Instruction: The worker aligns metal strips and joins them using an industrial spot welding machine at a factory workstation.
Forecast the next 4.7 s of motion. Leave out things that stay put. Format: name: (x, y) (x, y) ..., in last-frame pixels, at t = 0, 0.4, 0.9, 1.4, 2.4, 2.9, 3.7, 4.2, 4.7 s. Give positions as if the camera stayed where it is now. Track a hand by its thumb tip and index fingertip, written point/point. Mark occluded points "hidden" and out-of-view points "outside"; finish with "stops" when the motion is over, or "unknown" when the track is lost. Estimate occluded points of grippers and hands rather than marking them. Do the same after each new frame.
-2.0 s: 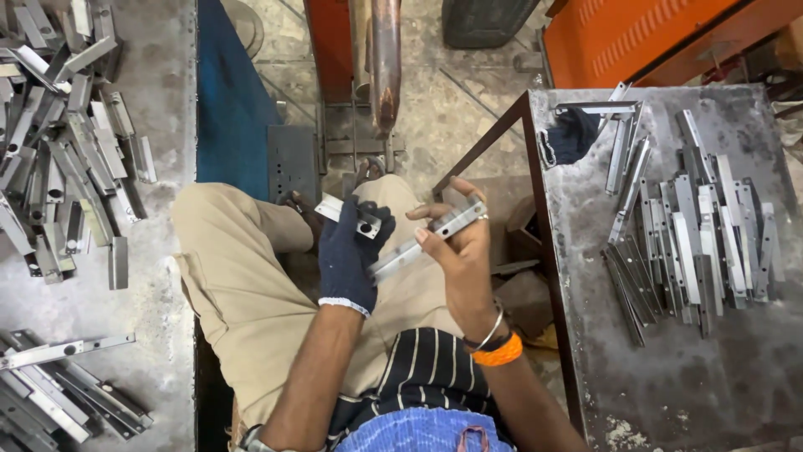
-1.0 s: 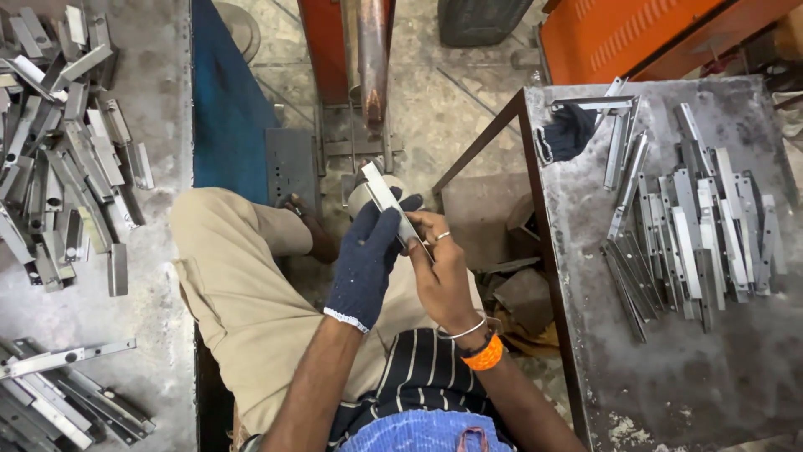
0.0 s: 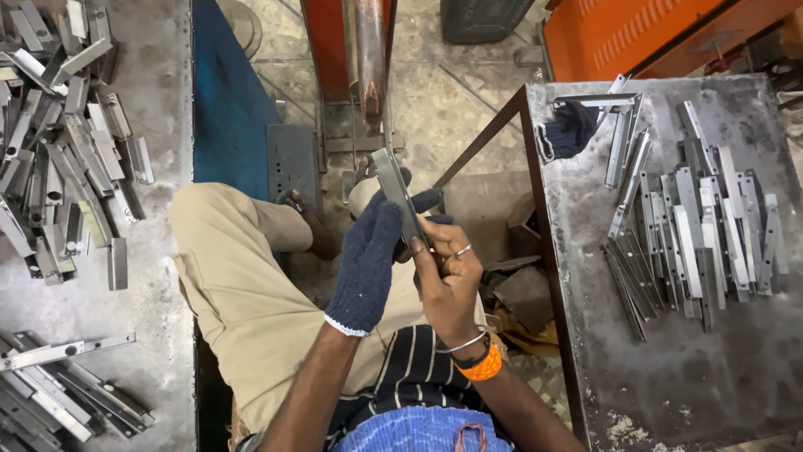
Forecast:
short metal channel piece: (398, 205) (402, 205) (402, 207) (398, 208) (398, 201) (388, 169) (379, 121) (381, 121) (383, 159)
long metal strip with holes: (403, 207) (406, 206) (406, 207) (400, 206) (401, 201) (386, 160) (375, 104) (376, 97) (380, 139)
left hand: (392, 210)/(410, 216) (398, 208)/(417, 186) (398, 210)/(423, 205) (391, 207)/(411, 208) (396, 205)/(416, 187) (376, 165)/(404, 158) (358, 147)/(367, 130) (392, 165)/(361, 115) (374, 200)/(364, 166)
right hand: (415, 245)/(417, 222) (419, 245)/(421, 224) (419, 247)/(421, 224) (416, 252)/(416, 221) (414, 247)/(413, 219) (399, 205)/(401, 185) (388, 163)/(398, 108) (383, 164)/(392, 117) (389, 204)/(400, 158)

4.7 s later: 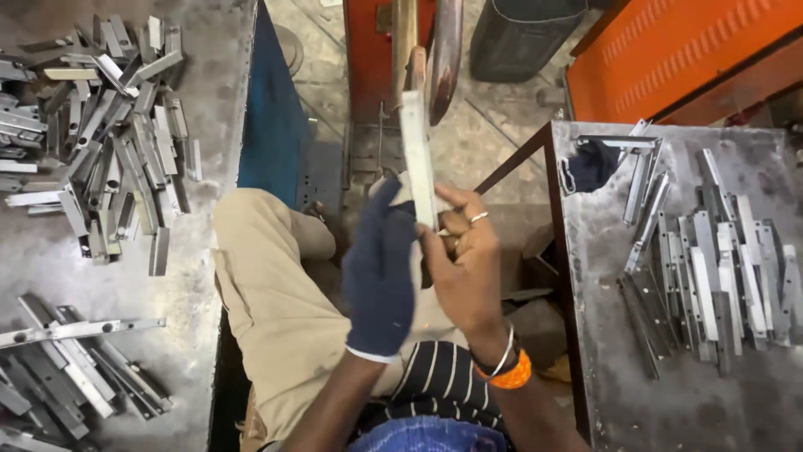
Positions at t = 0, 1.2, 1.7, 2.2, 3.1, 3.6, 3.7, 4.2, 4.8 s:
short metal channel piece: (158, 251) (158, 251) (170, 264) (182, 276) (426, 226) (454, 226) (453, 231) (457, 244) (440, 235)
long metal strip with holes: (636, 188) (636, 188) (636, 188) (636, 188) (636, 188) (636, 188) (636, 188) (645, 199) (604, 228)
left hand: (408, 220)/(400, 186) (5, 443)/outside (173, 244)/(136, 229) (198, 291)/(194, 281) (430, 236)/(431, 213) (464, 247)/(459, 214) (463, 253)/(459, 222) (472, 242)/(471, 234) (460, 235)/(457, 221)
right hand: (421, 225)/(436, 183) (254, 323)/(249, 301) (244, 312)/(237, 294) (256, 297)/(249, 284) (429, 218)/(432, 206) (621, 220)/(627, 217) (638, 211)/(652, 209) (653, 223)/(657, 225) (640, 245)/(638, 250)

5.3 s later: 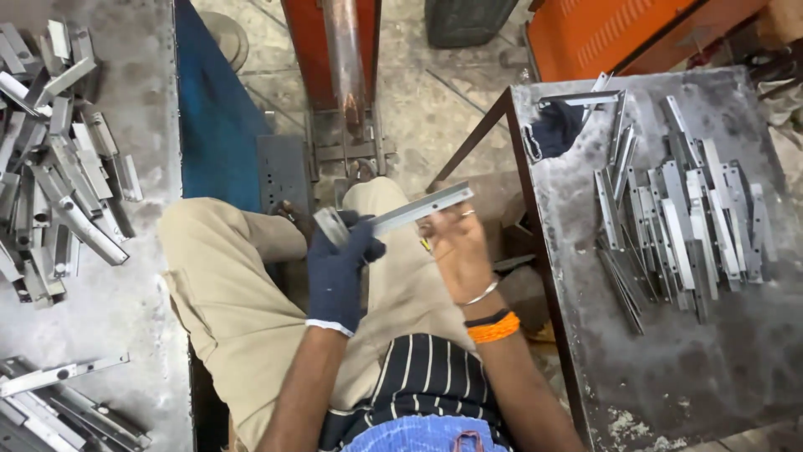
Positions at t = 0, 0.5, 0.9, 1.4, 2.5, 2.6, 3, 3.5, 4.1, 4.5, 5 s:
short metal channel piece: (334, 230) (354, 228) (333, 224) hidden (346, 211) (348, 211) (352, 212) (359, 213) (360, 214) (357, 185) (365, 168)
long metal strip with holes: (417, 210) (392, 215) (377, 241) (374, 264) (332, 213) (334, 212) (339, 214) (345, 215) (348, 216) (342, 184) (349, 158)
left hand: (363, 225)/(354, 218) (340, 222)/(353, 206) (343, 236)/(322, 211) (346, 254)/(371, 208) (343, 226)/(360, 211) (345, 225)/(361, 204) (349, 228)/(366, 204) (355, 230)/(375, 214) (358, 230)/(380, 227) (354, 198)/(383, 188) (360, 172)/(380, 195)
right hand: (434, 216)/(437, 190) (402, 227)/(409, 201) (399, 230)/(388, 223) (379, 260)/(379, 240) (367, 260)/(367, 230) (369, 259)/(370, 231) (373, 257)/(374, 233) (377, 259)/(379, 234) (378, 263)/(381, 232) (376, 233)/(380, 202) (381, 211)/(383, 184)

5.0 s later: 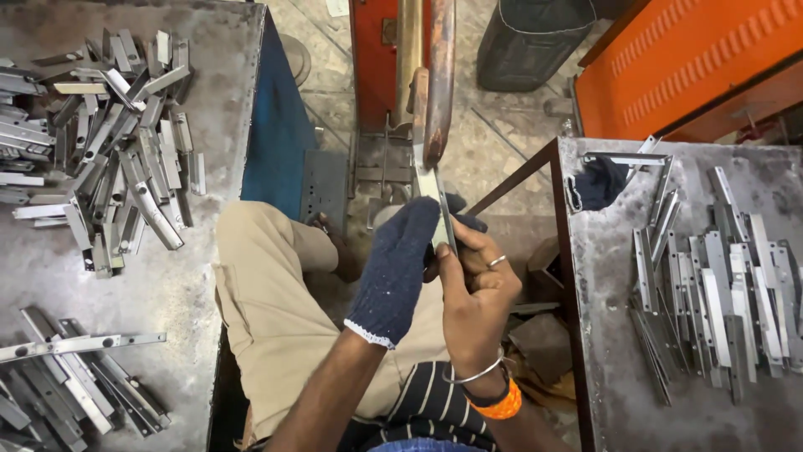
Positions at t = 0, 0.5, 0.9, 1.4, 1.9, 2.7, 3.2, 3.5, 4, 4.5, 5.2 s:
short metal channel piece: (433, 205) (427, 206) (417, 175) (427, 175) (433, 231) hidden hidden hidden hidden hidden hidden
long metal strip with holes: (432, 198) (428, 198) (420, 156) (431, 158) (435, 215) (222, 305) (82, 364) stops
short metal channel piece: (163, 226) (163, 226) (163, 226) (163, 226) (163, 226) (163, 226) (163, 226) (155, 218) (281, 214) (461, 270) (466, 271)
left hand: (429, 208)/(443, 231) (419, 202)/(439, 207) (424, 219)/(402, 169) (445, 240)/(412, 182) (448, 296)/(421, 241) (180, 284)/(193, 289) (139, 305)/(126, 299) (174, 237)/(165, 248) (286, 247)/(291, 247) (438, 267)/(437, 265) (451, 239)/(484, 251)
right hand: (442, 247)/(447, 222) (432, 268)/(443, 210) (420, 227)/(432, 177) (431, 235)/(441, 184) (437, 289)/(447, 239) (308, 319)/(306, 296) (296, 325)/(290, 303) (321, 314)/(315, 292) (339, 260)/(337, 242) (487, 261)/(490, 247) (660, 258)/(668, 252)

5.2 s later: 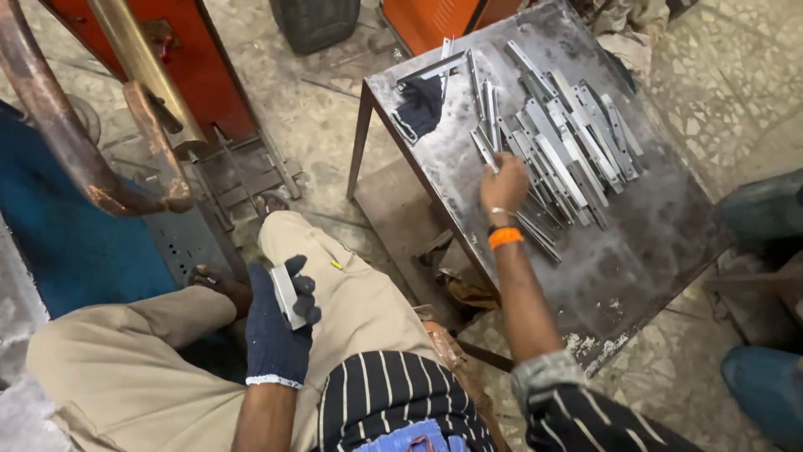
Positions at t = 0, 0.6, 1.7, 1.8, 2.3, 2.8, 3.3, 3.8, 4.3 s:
short metal channel piece: (289, 296) (294, 303) (194, 341) (209, 342) (207, 346) (212, 343) (200, 341) (192, 336) (193, 335)
long metal strip with holes: hidden (527, 184) (262, 291) (277, 293) (266, 321) (222, 335) (209, 333) (199, 327) (201, 325)
left hand: (262, 271)/(305, 263) (277, 280)/(300, 266) (226, 317)/(227, 305) (243, 319)/(242, 308) (171, 337)/(203, 299) (196, 333)/(231, 306) (184, 335)/(207, 308) (173, 351)/(207, 299) (179, 353)/(213, 302)
right hand: (487, 168)/(491, 159) (493, 162)/(508, 155) (283, 298)/(274, 270) (276, 293)/(268, 272) (261, 317)/(259, 300) (253, 354)/(235, 327) (251, 360)/(234, 331) (252, 358)/(238, 330) (254, 361)/(241, 330)

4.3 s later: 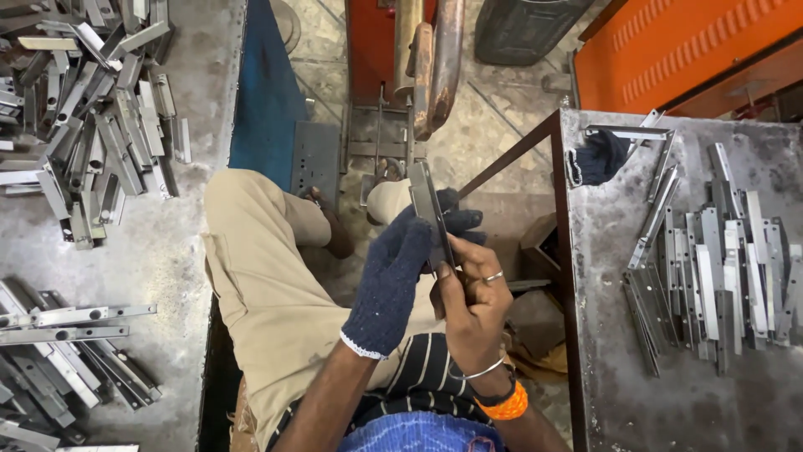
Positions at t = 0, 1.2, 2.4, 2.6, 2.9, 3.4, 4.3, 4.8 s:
short metal channel piece: (430, 218) (436, 217) (448, 174) (453, 179) (452, 170) (453, 155) (447, 163) hidden
long metal strip with holes: (430, 216) (436, 214) (447, 168) (452, 169) (451, 163) (452, 141) (444, 142) (315, 190)
left hand: (425, 224)/(450, 204) (431, 219)/(456, 198) (442, 161)/(470, 159) (446, 164)/(472, 161) (445, 154)/(473, 154) (428, 164)/(418, 135) (455, 221)/(431, 165) (320, 203)/(337, 197)
right hand: (441, 267)/(447, 238) (447, 266)/(453, 234) (451, 221)/(459, 193) (453, 217)/(461, 192) (453, 214)/(460, 188) (451, 211)/(466, 156) (440, 209)/(458, 158) (344, 242)/(343, 207)

